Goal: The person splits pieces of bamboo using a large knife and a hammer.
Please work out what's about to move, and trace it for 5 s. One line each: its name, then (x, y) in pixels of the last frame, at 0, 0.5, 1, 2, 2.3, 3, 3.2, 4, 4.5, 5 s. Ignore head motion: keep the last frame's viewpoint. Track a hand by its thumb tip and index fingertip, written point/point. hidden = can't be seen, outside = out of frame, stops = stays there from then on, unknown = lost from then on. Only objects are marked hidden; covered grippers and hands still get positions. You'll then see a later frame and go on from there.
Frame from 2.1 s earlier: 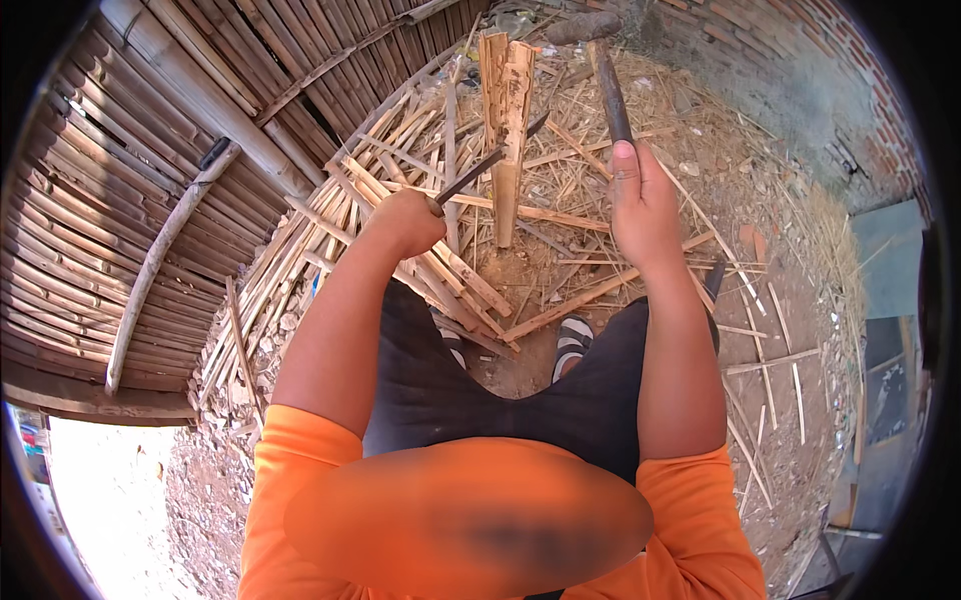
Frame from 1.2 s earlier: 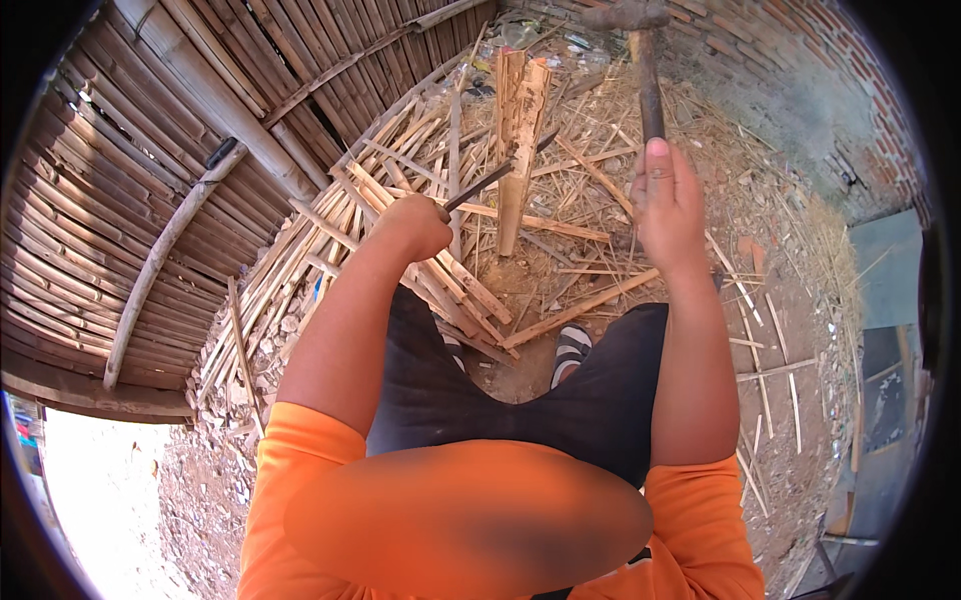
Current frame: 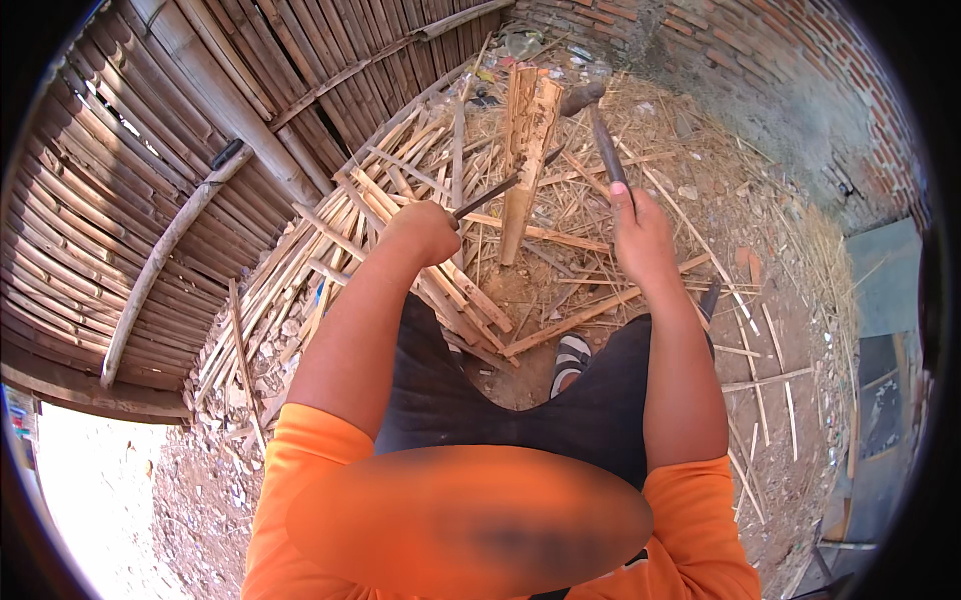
hammer with dark handle: (607, 148) (591, 153) (596, 155) (645, 129) (584, 182) (636, 117) (577, 185) (617, 125) (566, 190) (636, 138)
left hand: (443, 236)/(448, 234) (446, 237)/(451, 231) (454, 242)/(451, 236) (448, 242)/(451, 239) (449, 238)/(451, 235) (447, 239)/(446, 237) (450, 237)/(452, 235) (442, 239)/(446, 237) (443, 238)/(420, 228) (429, 227)/(415, 221)
right hand: (614, 183)/(617, 211) (600, 185)/(610, 210) (604, 186)/(613, 211) (639, 171)/(635, 200) (590, 213)/(601, 235) (630, 165)/(630, 192) (583, 210)/(597, 227) (610, 169)/(610, 194) (575, 225)/(588, 242) (619, 178)/(614, 202)

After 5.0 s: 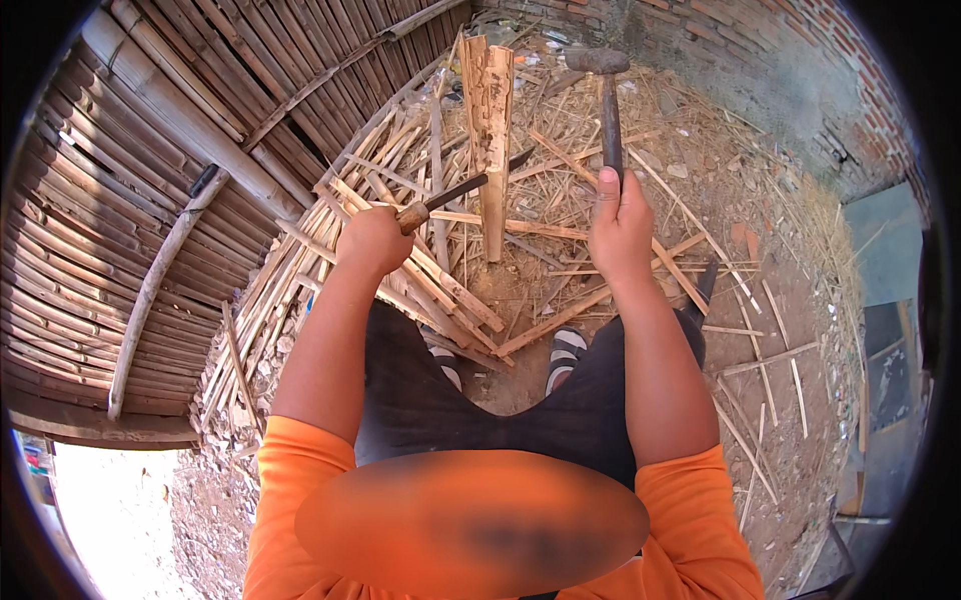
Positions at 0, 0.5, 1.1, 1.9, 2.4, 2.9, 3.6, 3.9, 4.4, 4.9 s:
hammer with dark handle: (611, 123) (602, 121) (549, 181) (577, 148) (573, 148) (583, 141) (583, 152) (507, 201) (513, 191) (502, 193)
partly split bamboo piece: (491, 144) (495, 147) (503, 141) (510, 141) (504, 137) (503, 139) (497, 135) (511, 135) (503, 133) (495, 136)
left hand: (405, 236)/(390, 230) (398, 237)/(391, 229) (406, 233)/(398, 225) (427, 232)/(408, 221) (420, 225)/(403, 220) (418, 233)/(405, 227) (420, 235)/(408, 231) (428, 235)/(417, 230) (423, 237)/(415, 231) (421, 243)/(413, 236)
right hand: (595, 169)/(594, 194) (586, 170)/(588, 196) (556, 212)/(567, 232) (584, 182)/(590, 207) (579, 185)/(585, 210) (582, 182)/(585, 203) (608, 194)/(605, 225) (527, 229)/(544, 243) (531, 222)/(546, 234) (520, 226)/(538, 242)

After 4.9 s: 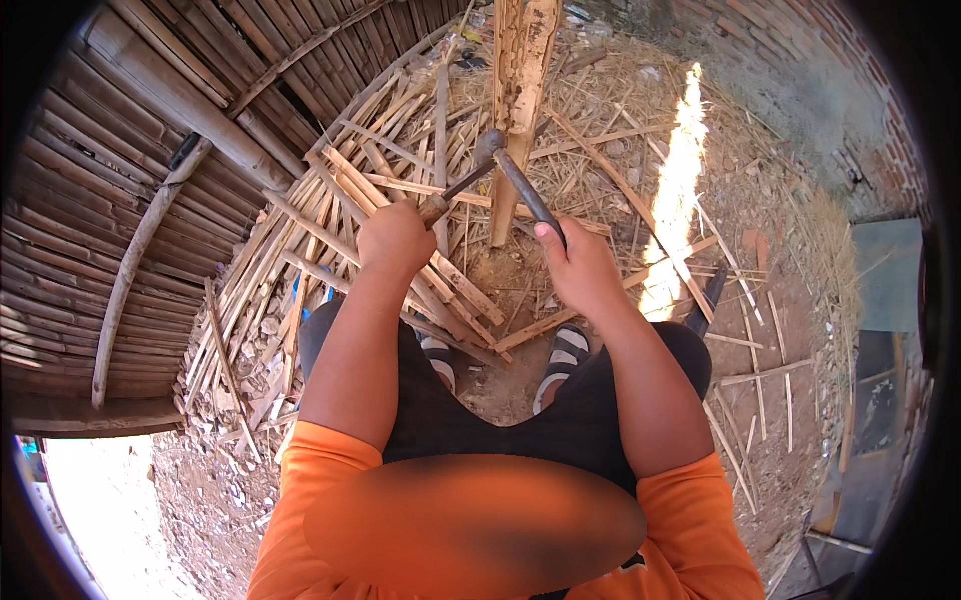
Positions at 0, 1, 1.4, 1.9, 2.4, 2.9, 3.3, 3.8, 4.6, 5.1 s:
large knife with wooden handle: (466, 181) (456, 180) (464, 183) (462, 186) (453, 187) (445, 182) (453, 186) (455, 184) (471, 195) (461, 190)
hammer with dark handle: (521, 183) (618, 92) (619, 101) (624, 110) (612, 122) (618, 98) (609, 109) (558, 154) (551, 184) (553, 169)
partly split bamboo piece: (515, 112) (495, 113) (509, 116) (505, 119) (492, 119) (473, 115) (476, 115) (483, 112) (518, 120) (498, 119)
left hand: (421, 231)/(411, 221) (415, 228)/(398, 221) (417, 235)/(405, 227) (418, 236)/(405, 227) (409, 234)/(400, 227) (413, 232)/(393, 229) (427, 227)/(402, 224) (430, 218)/(405, 219) (429, 226)/(424, 223) (428, 226)/(415, 222)
right hand: (540, 225)/(557, 243) (607, 151)/(610, 174) (613, 149)/(610, 179) (608, 159)/(603, 182) (596, 172)/(600, 195) (617, 147)/(613, 174) (619, 158)/(613, 182) (575, 185)/(587, 209) (560, 206)/(576, 226) (564, 204)/(580, 228)

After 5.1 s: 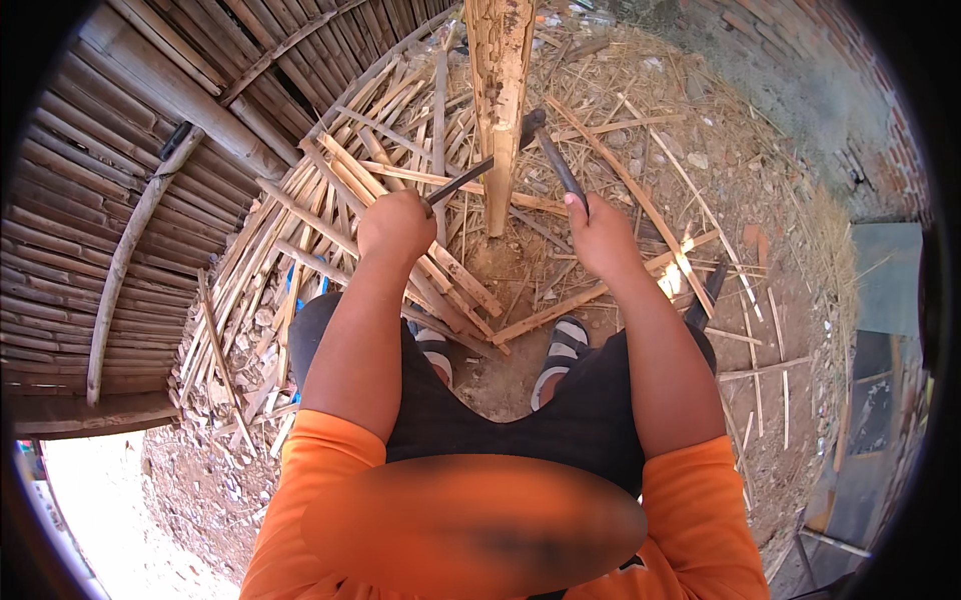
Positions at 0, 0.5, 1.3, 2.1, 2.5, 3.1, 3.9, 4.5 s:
hammer with dark handle: (557, 160) (601, 122) (548, 154) (545, 162) (576, 131) (546, 170) (590, 123) (568, 128)
partly split bamboo piece: (500, 108) (492, 108) (484, 111) (497, 114) (490, 118) (487, 110) (492, 117) (480, 106)
left hand: (426, 217)/(413, 213) (421, 227)/(403, 221) (413, 224)/(405, 218) (417, 223)/(408, 219) (415, 228)/(405, 225) (416, 227)/(409, 223) (421, 232)/(411, 228) (414, 238)/(396, 229)
right hand: (568, 196)/(584, 221) (590, 172)/(597, 194) (567, 186)/(578, 210) (570, 190)/(580, 208) (577, 181)/(578, 200) (561, 201)/(574, 219) (587, 170)/(589, 187) (581, 173)/(584, 197)

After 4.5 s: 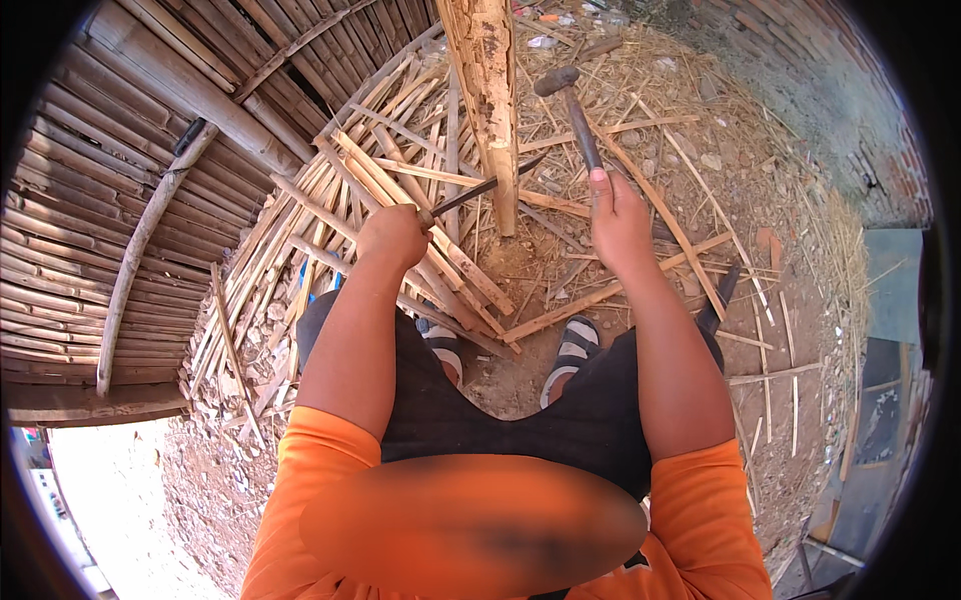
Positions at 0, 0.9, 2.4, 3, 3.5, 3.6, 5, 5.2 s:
large knife with wooden handle: (467, 195) (471, 190) (470, 194) (475, 195) (472, 196) (474, 197) (479, 207) (475, 213)
hammer with dark handle: (581, 129) (583, 132) (596, 133) (573, 190) (549, 202) (557, 184) (560, 166) (551, 193)
partly split bamboo piece: (494, 106) (506, 111) (503, 127) (498, 122) (494, 123) (499, 125) (502, 125) (475, 121)
left hand: (427, 236)/(409, 227) (435, 230)/(417, 225) (422, 232)/(417, 229) (430, 233)/(426, 231) (430, 235)/(425, 233) (429, 236)/(424, 233) (445, 251)/(428, 246) (436, 253)/(429, 249)
right hand: (593, 174)/(596, 199) (592, 175)/(596, 200) (573, 189)/(578, 211) (583, 205)/(592, 226) (565, 220)/(579, 237) (572, 208)/(583, 228) (568, 199)/(574, 221) (565, 212)/(574, 231)

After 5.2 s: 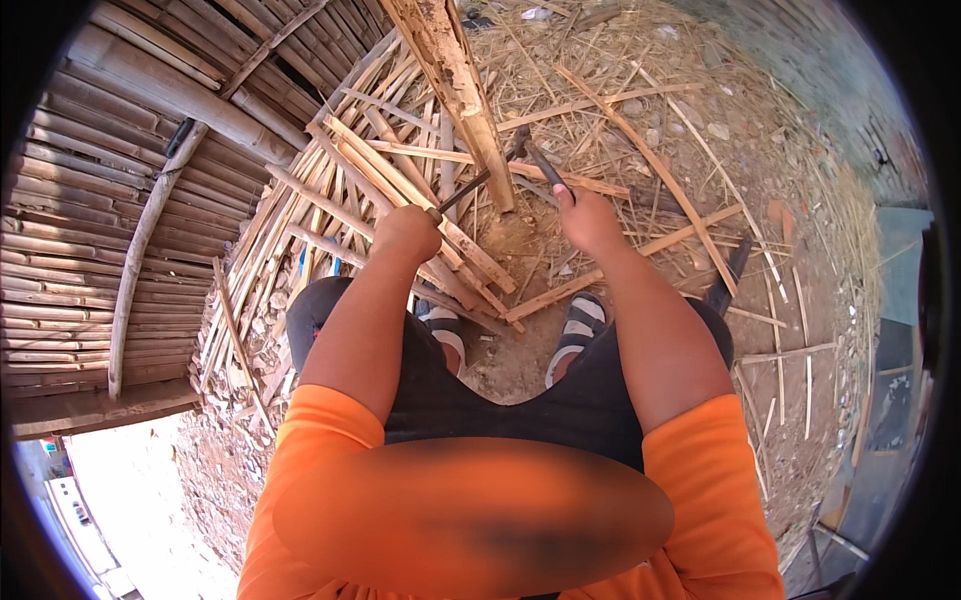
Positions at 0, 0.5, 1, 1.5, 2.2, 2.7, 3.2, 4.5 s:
hammer with dark handle: (544, 165) (546, 150) (567, 109) (540, 145) (535, 144) (535, 141) (549, 134) (538, 142)
partly split bamboo piece: (459, 96) (475, 93) (488, 100) (491, 103) (458, 103) (458, 101) (466, 105) (469, 112)
left hand: (428, 233)/(421, 230) (426, 227)/(420, 225) (425, 218)/(421, 214) (433, 215)/(421, 219) (430, 228)/(424, 228) stops
right hand: (558, 184)/(570, 204) (564, 172)/(572, 195) (566, 150)/(571, 173) (555, 173)/(562, 194) (551, 170)/(558, 191) stops

